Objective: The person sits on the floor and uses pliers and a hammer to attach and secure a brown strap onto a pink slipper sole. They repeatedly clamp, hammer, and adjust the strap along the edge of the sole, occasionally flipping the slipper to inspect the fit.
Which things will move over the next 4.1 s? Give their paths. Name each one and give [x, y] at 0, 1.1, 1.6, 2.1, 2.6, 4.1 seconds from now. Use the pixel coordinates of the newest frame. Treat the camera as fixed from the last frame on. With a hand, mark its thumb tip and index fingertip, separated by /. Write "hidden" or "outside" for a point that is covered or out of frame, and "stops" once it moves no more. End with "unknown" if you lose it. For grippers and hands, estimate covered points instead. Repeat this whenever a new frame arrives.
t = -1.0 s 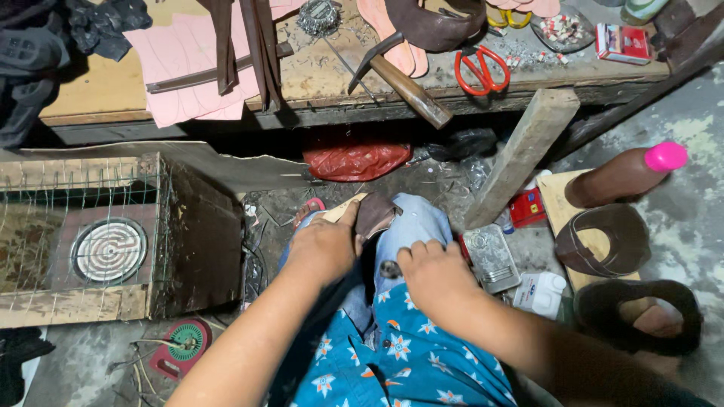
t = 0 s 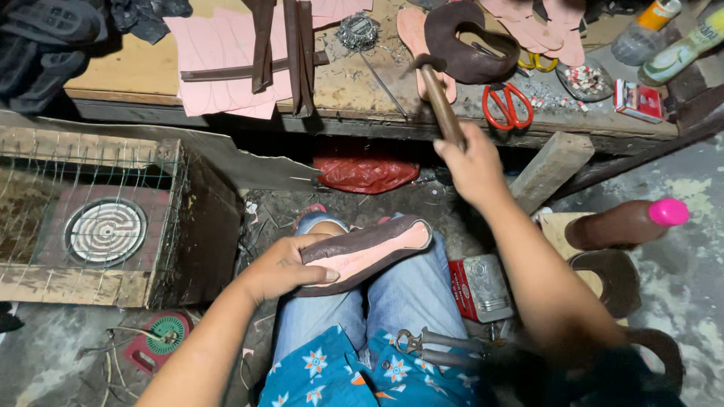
brown slipper with pink sole on a last: [362, 256] [366, 252] [368, 247] [359, 238] [362, 235] [373, 239]
wooden-handled hammer: [439, 102] [392, 265] [366, 262] [391, 246] [361, 255] [358, 270]
left hand: [331, 280]/[344, 252] [338, 274]/[348, 249] [340, 273]/[348, 248] [326, 264]/[332, 221] [323, 265]/[332, 223] [334, 288]/[319, 245]
right hand: [442, 151]/[450, 136] [385, 285]/[388, 262] [379, 288]/[390, 266] [402, 275]/[405, 239] [376, 281]/[371, 255] [382, 302]/[369, 259]

